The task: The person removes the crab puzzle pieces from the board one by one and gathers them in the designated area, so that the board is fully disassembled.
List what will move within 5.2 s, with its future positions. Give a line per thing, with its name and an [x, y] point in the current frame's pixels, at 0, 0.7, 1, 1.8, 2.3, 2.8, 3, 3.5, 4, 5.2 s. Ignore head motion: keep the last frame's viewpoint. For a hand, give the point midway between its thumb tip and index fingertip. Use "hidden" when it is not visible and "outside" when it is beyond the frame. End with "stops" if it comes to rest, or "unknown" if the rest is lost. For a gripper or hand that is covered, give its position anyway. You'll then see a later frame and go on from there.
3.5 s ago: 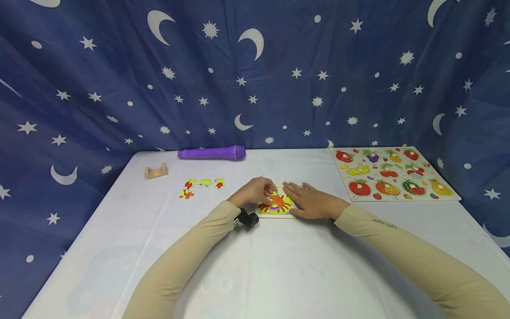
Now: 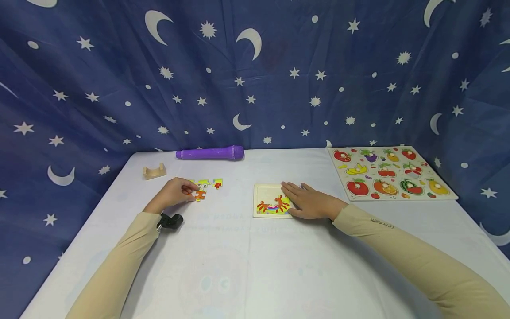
left hand: [196, 195] [195, 195] [200, 190] [249, 190] [272, 197] [278, 201] stops

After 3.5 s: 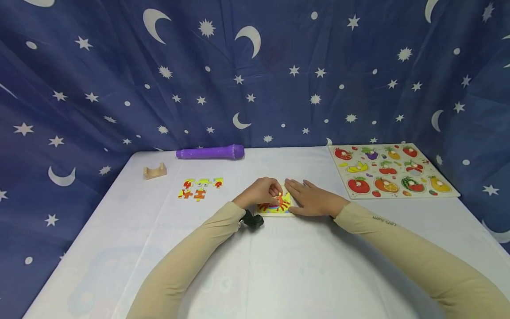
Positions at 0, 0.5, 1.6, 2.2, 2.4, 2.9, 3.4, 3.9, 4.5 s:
yellow and orange crab arm puzzle piece: [284, 198] [283, 197] [284, 197] [273, 192] [269, 193] [252, 191] [226, 185] [215, 192] [215, 194]
left hand: [279, 199] [279, 198] [279, 197] [270, 193] [265, 192] [247, 190] [222, 184] [210, 191] [210, 192]

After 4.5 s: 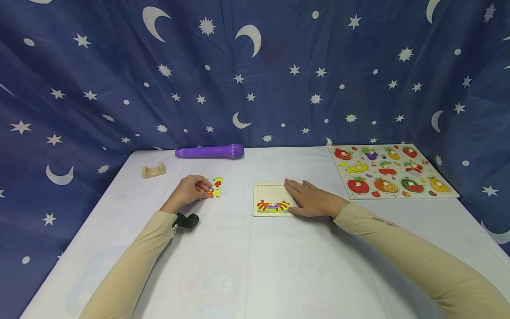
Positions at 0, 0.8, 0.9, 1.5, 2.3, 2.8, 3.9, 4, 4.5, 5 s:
left hand: [209, 192] [211, 191] [211, 189] [197, 193] [199, 194] [211, 194] [243, 194] [250, 199] [259, 208] [259, 209]

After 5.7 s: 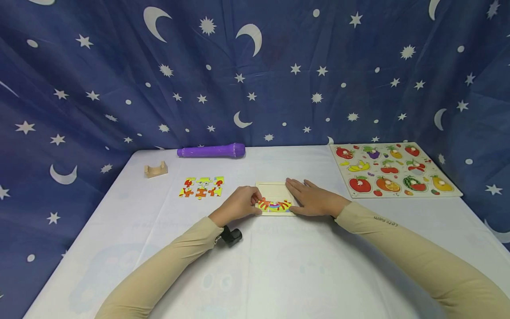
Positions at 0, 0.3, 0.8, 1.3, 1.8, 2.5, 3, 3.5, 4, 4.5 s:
yellow and red crab legs puzzle piece: [264, 206] [264, 205] [264, 205] [263, 205] [263, 205] [262, 205] [255, 202] [228, 191] [200, 193] [185, 198]
left hand: [261, 208] [261, 207] [261, 207] [260, 206] [261, 205] [259, 206] [252, 205] [226, 195] [198, 194] [182, 199]

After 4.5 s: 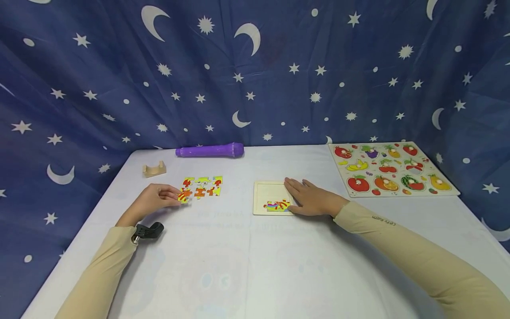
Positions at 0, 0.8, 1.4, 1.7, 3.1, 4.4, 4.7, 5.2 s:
left hand: [180, 199] [176, 204] [176, 205] [176, 204] [257, 199] [269, 208] stops

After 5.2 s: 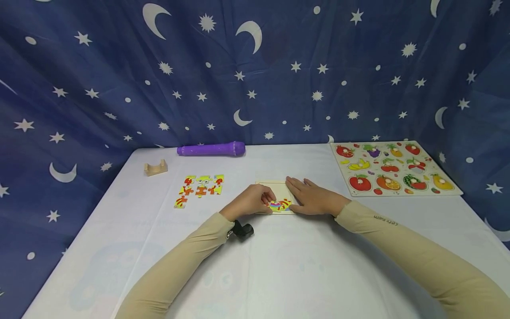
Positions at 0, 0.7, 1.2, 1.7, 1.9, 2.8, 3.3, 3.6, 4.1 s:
rainbow striped crab belly puzzle piece: [274, 205] [270, 203] [238, 197] [205, 198] [199, 202] stops
left hand: [272, 207] [266, 204] [235, 199] [202, 200] [195, 203] [193, 203] [192, 202] [193, 202] [203, 197]

